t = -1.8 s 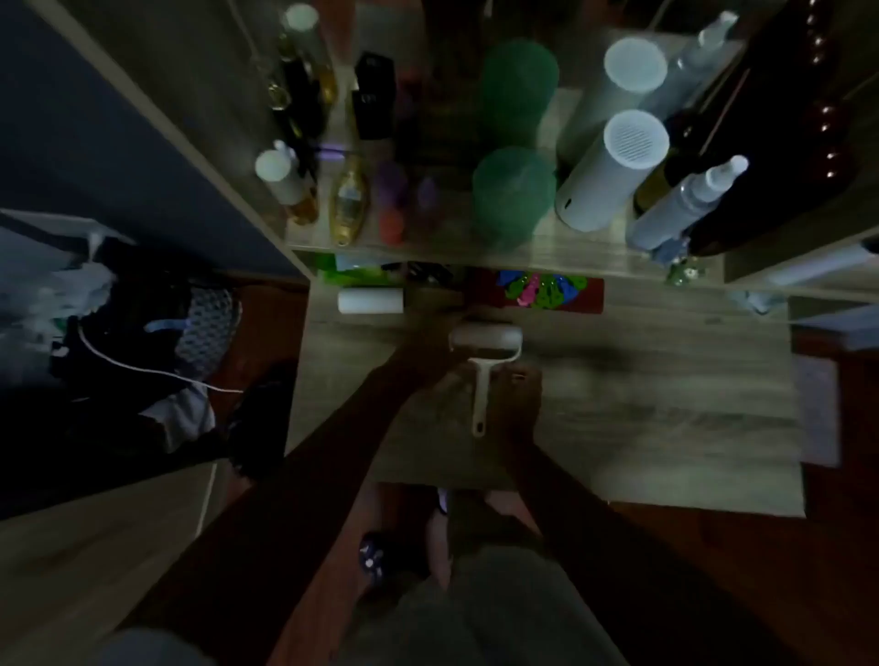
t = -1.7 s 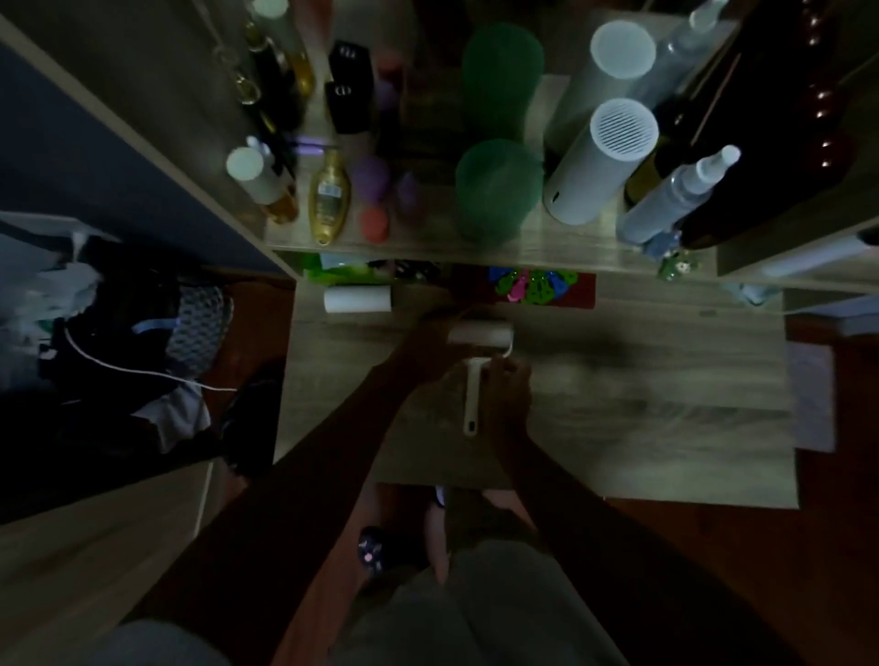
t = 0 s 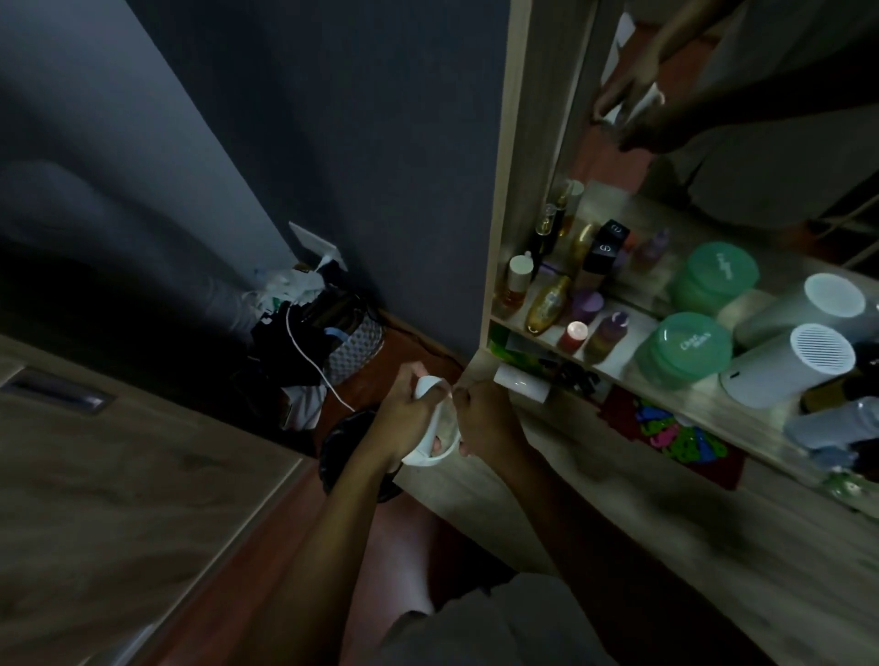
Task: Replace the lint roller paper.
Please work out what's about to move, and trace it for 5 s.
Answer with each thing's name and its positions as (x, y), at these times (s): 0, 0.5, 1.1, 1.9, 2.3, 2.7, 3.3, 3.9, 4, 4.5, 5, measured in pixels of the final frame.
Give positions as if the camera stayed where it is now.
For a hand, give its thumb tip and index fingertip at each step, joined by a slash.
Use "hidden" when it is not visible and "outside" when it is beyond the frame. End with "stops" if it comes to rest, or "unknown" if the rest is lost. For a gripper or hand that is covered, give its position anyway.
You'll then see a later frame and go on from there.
white lint roller handle: hidden (481, 432) (569, 442) (605, 437) (626, 425) (649, 408) stops
thin used white lint roll: (429, 409) (446, 411) (483, 438) (488, 458) (486, 468) (483, 460) (484, 449) (490, 426) (490, 426) (482, 435) (482, 432)
left hand: (446, 379)/(435, 381) (458, 378)/(446, 379) (501, 406)/(486, 402) (505, 427)/(491, 424) (505, 435)/(487, 433) (488, 421)/(477, 435) (482, 421)/(485, 436) (491, 413)/(489, 413) (490, 413)/(489, 412) stops

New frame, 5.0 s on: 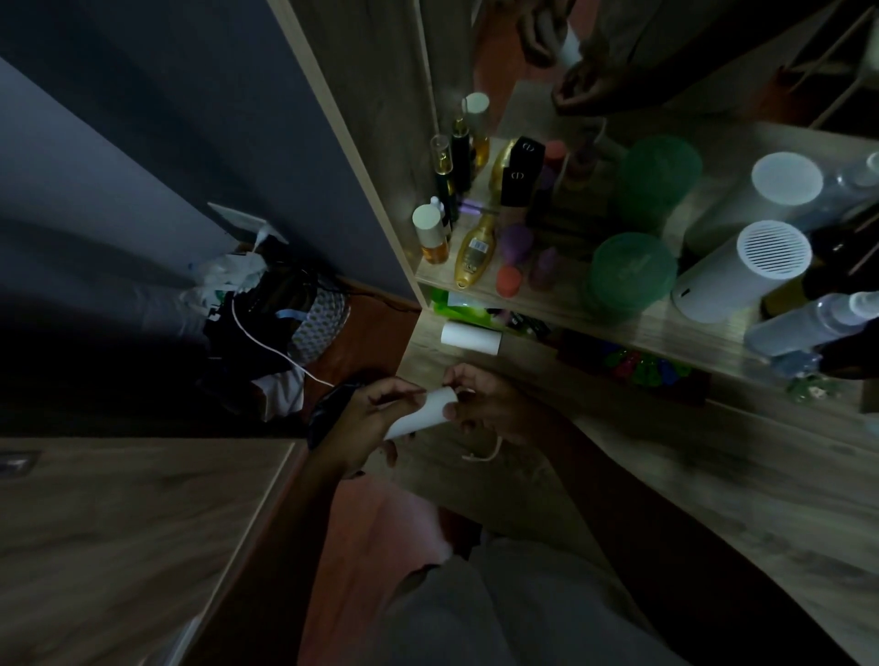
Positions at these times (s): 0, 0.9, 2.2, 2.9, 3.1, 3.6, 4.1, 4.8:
thin used white lint roll: (422, 413) (405, 408) (408, 411) (409, 402) (413, 398) (431, 389) (433, 369) (426, 358)
round white end cap: hidden (446, 392) (453, 395) (502, 375) (507, 380) (525, 369) stops
round white end cap: hidden hidden hidden hidden hidden hidden (446, 402) (464, 377)
left hand: (420, 398)/(426, 396) (391, 391)/(405, 406) (403, 394)/(419, 407) (396, 386)/(421, 411) (397, 382)/(425, 411) (419, 381)/(433, 387) (417, 366)/(441, 375) (430, 356)/(432, 362)
right hand: (444, 410)/(443, 384) (447, 421)/(437, 388) (442, 416)/(447, 381) (506, 375)/(507, 375) (508, 378)/(512, 378) (513, 374)/(521, 365) (447, 397)/(456, 377) (452, 391)/(458, 358)

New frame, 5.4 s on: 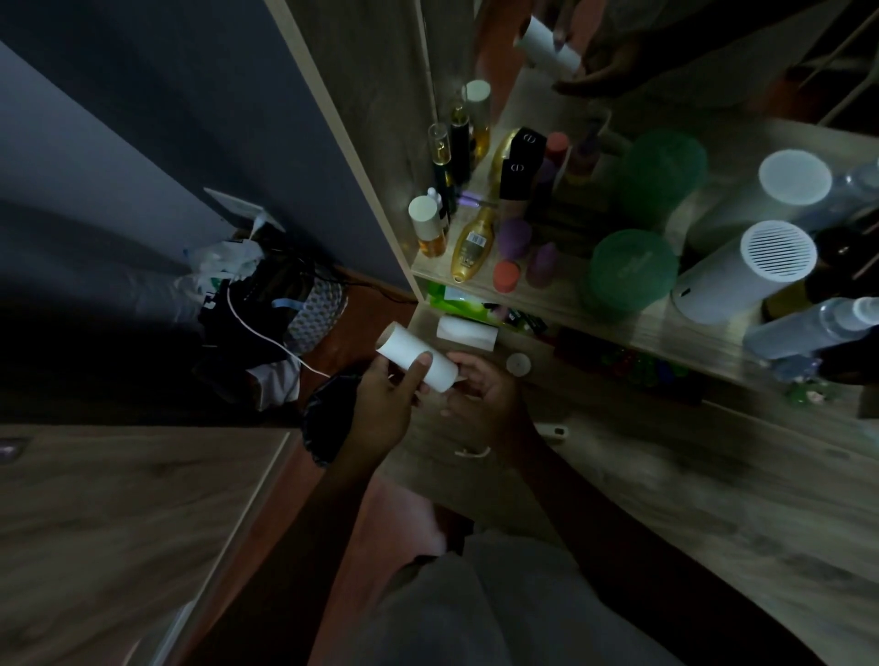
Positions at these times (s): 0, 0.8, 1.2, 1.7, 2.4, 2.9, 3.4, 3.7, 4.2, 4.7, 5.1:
thin used white lint roll: (418, 357) (409, 363) (417, 374) (397, 387) (240, 449) (303, 444) (319, 450) (325, 427) hidden hidden hidden
round white end cap: (456, 379) (457, 381) (519, 388) (524, 394) (531, 401) stops
left hand: (424, 358)/(416, 355) (416, 363)/(406, 360) (428, 369)/(416, 371) (401, 388)/(366, 376) (236, 451)/(222, 449) unknown
right hand: (445, 391)/(445, 358) (447, 396)/(452, 369) (508, 387)/(516, 378) (503, 388)/(503, 384) (264, 444)/(275, 439) (315, 455)/(323, 447) (324, 464)/(337, 459) (321, 451)/(328, 435) (316, 403)/(313, 383) (529, 421)/(525, 407) (517, 418)/(532, 394)

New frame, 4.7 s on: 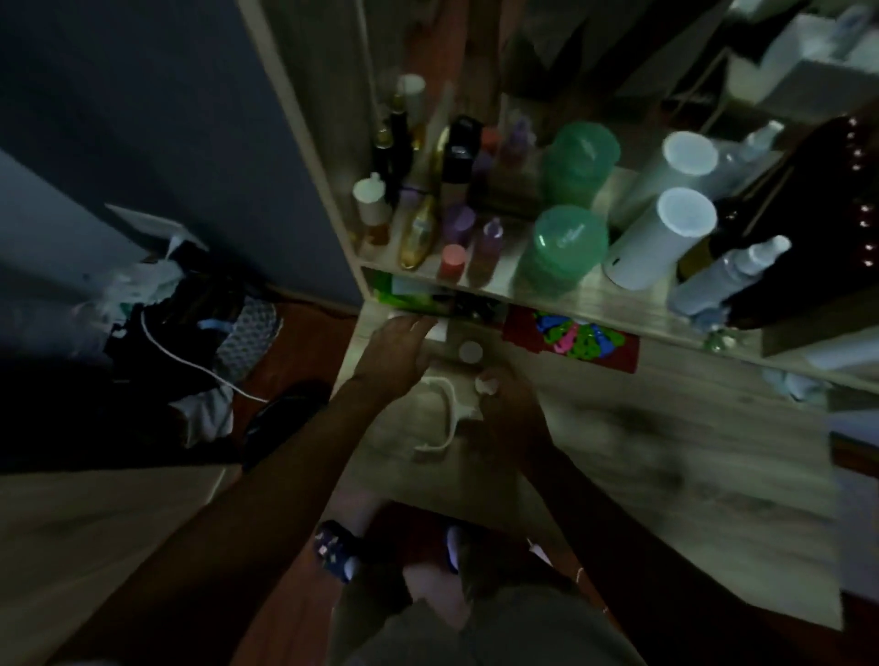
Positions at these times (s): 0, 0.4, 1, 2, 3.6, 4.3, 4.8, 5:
thick fresh white lint roll: (431, 330) (412, 337) (406, 372) (334, 343) (336, 344) (219, 339) (210, 341) (221, 335)
round white end cap: (471, 353) (471, 353) hidden hidden (466, 348) (294, 347) (262, 360) (272, 356)
round white end cap: (486, 384) (484, 381) (457, 349) (354, 308) hidden hidden hidden hidden
left hand: (427, 358)/(429, 321) (416, 351)/(418, 322) (429, 387)/(408, 349) (370, 365)/(349, 298) (310, 307)/(318, 320) (181, 314)/(200, 321) (161, 313)/(167, 316) (179, 307)/(176, 310)
right hand: (486, 399)/(481, 386) (474, 400)/(485, 376) (453, 358)/(458, 349) (357, 323)/(357, 297) (453, 327)/(454, 350) (317, 336)/(305, 318) (279, 340)/(270, 325) (285, 339)/(289, 326)

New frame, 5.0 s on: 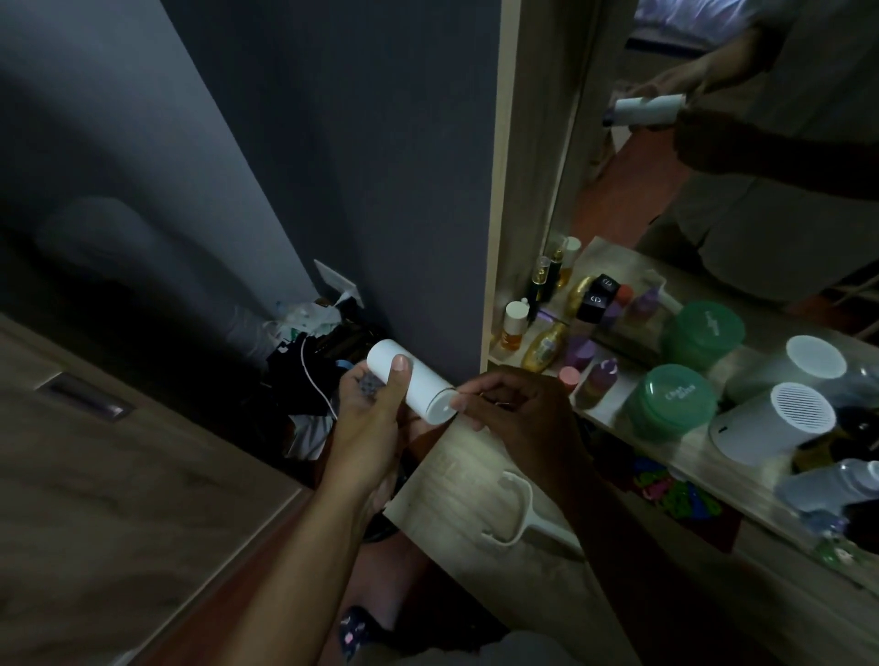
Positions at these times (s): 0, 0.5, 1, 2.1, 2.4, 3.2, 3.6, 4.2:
white lint roller handle: (533, 519) (533, 519) (532, 518) (325, 436) (108, 511) outside outside (44, 587)
thick fresh white lint roll: (412, 382) (420, 373) (447, 394) (178, 460) outside outside outside outside
round white end cap: (444, 406) (449, 414) (466, 437) (112, 590) outside outside outside hidden
left hand: (404, 358)/(394, 358) (419, 366)/(398, 341) (451, 393)/(424, 358) (171, 459)/(145, 425) outside outside outside outside
right hand: (455, 399)/(460, 392) (459, 405)/(472, 403) (500, 444)/(511, 459) (284, 417)/(329, 454) outside/(57, 573) outside outside outside

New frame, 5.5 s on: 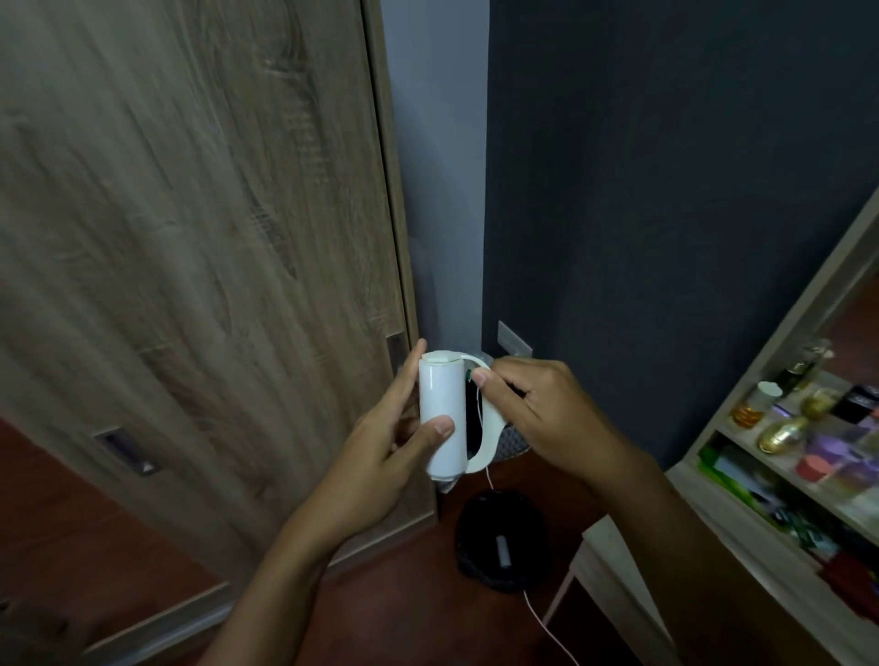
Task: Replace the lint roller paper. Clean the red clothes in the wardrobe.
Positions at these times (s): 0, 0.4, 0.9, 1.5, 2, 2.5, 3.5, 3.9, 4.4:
white lint roller handle: (492, 413) (460, 394) (453, 372) (439, 341) (383, 343) (281, 313) (102, 341) (112, 332) (214, 286)
thick fresh white lint roll: (444, 415) (419, 388) (435, 353) (428, 323) (369, 322) (264, 291) (84, 318) (93, 306) (193, 262)
round white end cap: (441, 357) (429, 336) hidden hidden hidden hidden hidden hidden hidden
wooden sliding wardrobe door: (227, 275) (227, 275) (227, 275) (272, 288) (186, 301) (10, 320) outside outside outside
left hand: (445, 421)/(423, 341) (425, 387)/(405, 336) (398, 350)/(404, 356) (396, 345)/(389, 362) (342, 362)/(333, 373) (151, 285)/(112, 281) (6, 329)/outside (10, 332)/outside (159, 294)/(139, 293)
right hand: (479, 369)/(500, 405) (454, 384)/(456, 393) (453, 360)/(461, 384) (440, 334)/(440, 350) (383, 336)/(386, 351) (279, 306)/(282, 320) (98, 334)/(105, 348) (106, 349)/(107, 337) (209, 292)/(203, 300)

